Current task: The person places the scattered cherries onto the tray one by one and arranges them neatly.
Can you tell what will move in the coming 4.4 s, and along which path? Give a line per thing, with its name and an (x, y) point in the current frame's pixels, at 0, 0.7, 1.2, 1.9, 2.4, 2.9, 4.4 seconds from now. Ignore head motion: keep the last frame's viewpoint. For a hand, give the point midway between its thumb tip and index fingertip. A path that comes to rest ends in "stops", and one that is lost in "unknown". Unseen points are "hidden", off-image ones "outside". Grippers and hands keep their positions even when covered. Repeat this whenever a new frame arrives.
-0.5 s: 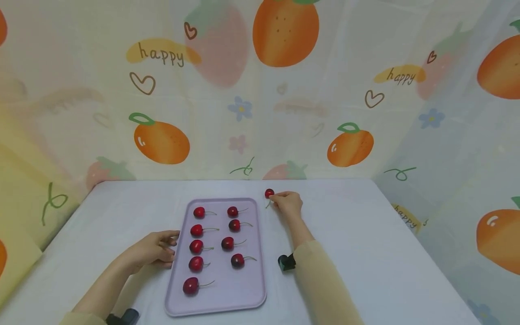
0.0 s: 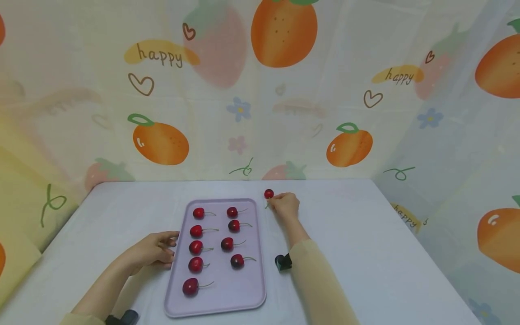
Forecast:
red cherry with green stem: (269, 194) (269, 194) (268, 194) (267, 193) (262, 202) (248, 217) (237, 281)
right hand: (265, 200) (265, 201) (266, 201) (267, 202) (264, 209) (255, 223) (247, 277)

